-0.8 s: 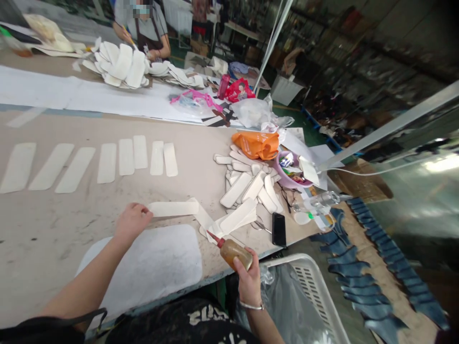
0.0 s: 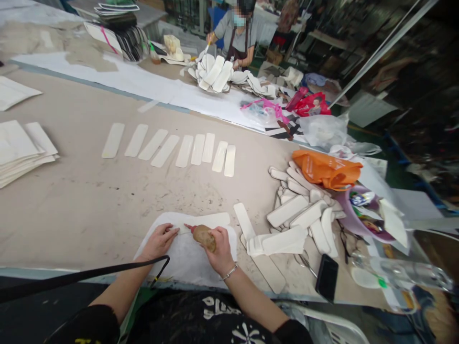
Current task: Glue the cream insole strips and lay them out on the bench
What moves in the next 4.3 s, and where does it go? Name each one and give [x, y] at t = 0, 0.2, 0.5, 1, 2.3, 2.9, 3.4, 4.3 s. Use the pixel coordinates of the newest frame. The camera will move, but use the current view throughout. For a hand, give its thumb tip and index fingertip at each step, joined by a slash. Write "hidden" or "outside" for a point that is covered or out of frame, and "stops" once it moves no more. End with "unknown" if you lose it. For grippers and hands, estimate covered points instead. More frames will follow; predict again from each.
glue bottle with red nozzle: [203, 236] [196, 235] [197, 234] [229, 232] [197, 236] [199, 242] [236, 240] [221, 237]
right hand: [205, 245]/[209, 233] [201, 243]/[199, 232] [206, 244]/[200, 234] [233, 240]/[232, 230] [203, 244]/[202, 233] [208, 252]/[201, 241] [240, 250]/[239, 238] [226, 248]/[224, 236]

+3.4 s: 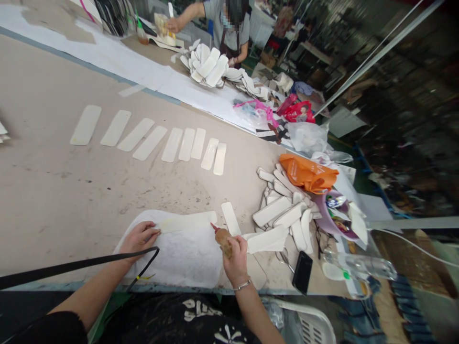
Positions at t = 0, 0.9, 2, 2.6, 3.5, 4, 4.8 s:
glue bottle with red nozzle: [223, 240] [208, 237] [215, 237] [196, 241] [212, 237] [203, 225] [213, 229]
cream insole strip: [186, 223] [187, 222] [188, 222] [187, 221] [112, 177] [105, 168] [97, 163]
left hand: [157, 234]/[158, 232] [157, 233]/[158, 232] [160, 229]/[156, 234] [157, 229]/[157, 234] [66, 178]/[67, 180] [63, 159]/[51, 163] [143, 183]/[143, 185]
right hand: [226, 250]/[226, 238] [213, 248]/[211, 236] [216, 244]/[220, 233] [203, 253]/[200, 240] [210, 242]/[219, 236] [201, 231]/[211, 222] [212, 235]/[225, 226]

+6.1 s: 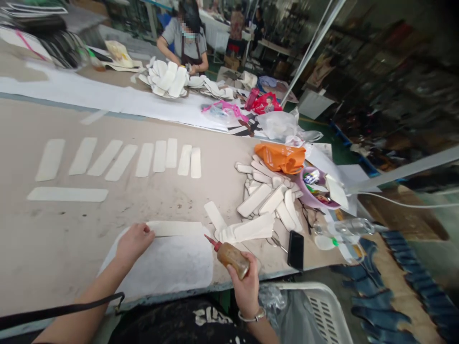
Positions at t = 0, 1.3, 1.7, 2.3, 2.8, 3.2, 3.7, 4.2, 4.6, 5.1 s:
glue bottle with red nozzle: [231, 257] [165, 241] [194, 238] [195, 242] [155, 242] [154, 249] [182, 239] [173, 245] [196, 234] [181, 235]
left hand: [151, 231]/[148, 234] [138, 248]/[143, 243] [139, 248]/[143, 243] [140, 247]/[143, 243] [139, 246]/[142, 244] stops
right hand: [232, 265]/[243, 255] [175, 249]/[164, 240] [201, 249]/[194, 238] [200, 251]/[197, 239] [165, 250]/[156, 240] [164, 256]/[155, 246] [192, 247]/[183, 237] [181, 255]/[173, 243] [201, 243]/[196, 231] [189, 244]/[182, 234]

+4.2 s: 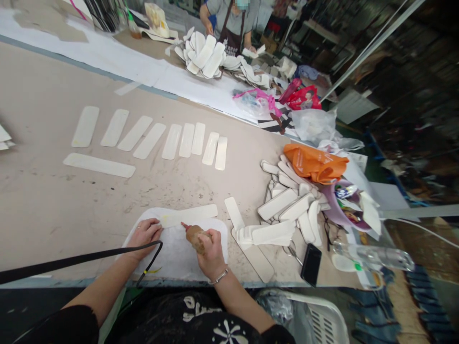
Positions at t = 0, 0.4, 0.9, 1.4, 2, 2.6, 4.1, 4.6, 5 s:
glue bottle with red nozzle: [196, 237] [219, 230] [204, 228] [226, 223] [215, 232] [223, 232] [214, 221] [241, 243] [265, 271]
cream insole strip: [189, 215] [189, 215] [188, 215] [188, 215] [189, 214] [191, 213] hidden [95, 184] [95, 184]
cream insole strip: [235, 217] [235, 217] [235, 217] [235, 217] [235, 217] [235, 217] [235, 217] [235, 217] [224, 215]
right hand: [202, 248]/[197, 236] [223, 240]/[221, 228] [210, 238]/[206, 227] [228, 229]/[230, 220] [220, 239]/[220, 229] [223, 238]/[229, 229] [213, 228]/[223, 218] [241, 249]/[252, 242] [264, 277]/[277, 272]

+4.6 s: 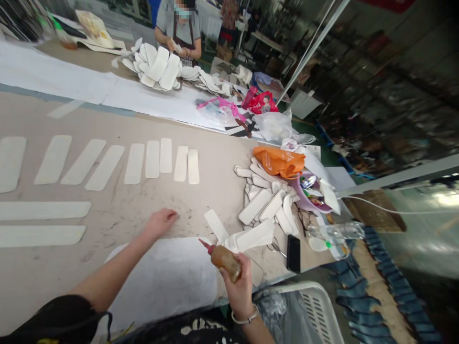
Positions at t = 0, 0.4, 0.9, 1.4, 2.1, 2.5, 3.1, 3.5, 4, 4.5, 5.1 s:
glue bottle with red nozzle: [224, 261] [252, 280] [248, 276] [196, 265] [154, 267] [166, 264] [206, 251] [209, 257] [170, 270] [152, 273] [178, 270]
cream insole strip: [217, 227] [206, 230] [190, 233] [169, 250] stops
right hand: [225, 267]/[235, 256] [252, 288]/[263, 278] [247, 284]/[257, 272] [198, 273]/[203, 257] [163, 274]/[155, 264] [178, 271]/[168, 263] [212, 258]/[208, 249] [215, 265]/[211, 254] [179, 277]/[174, 266] [164, 280]/[151, 272] [190, 278]/[180, 270]

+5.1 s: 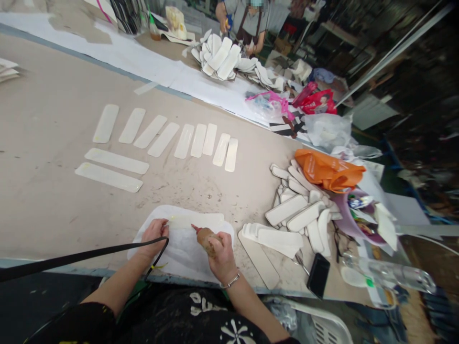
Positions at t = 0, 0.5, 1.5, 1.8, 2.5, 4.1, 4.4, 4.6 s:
glue bottle with red nozzle: [206, 240] [227, 244] [211, 238] [207, 238] [225, 246] [227, 241] [244, 253] [269, 275]
cream insole strip: [196, 220] [196, 220] [197, 218] [196, 216] [196, 216] hidden [122, 201] [122, 201]
right hand: [214, 251]/[208, 240] [232, 255]/[229, 243] [217, 249]/[213, 238] [214, 249]/[207, 240] [229, 254]/[228, 244] [225, 247]/[238, 241] [244, 259]/[257, 254] [271, 282]/[283, 278]

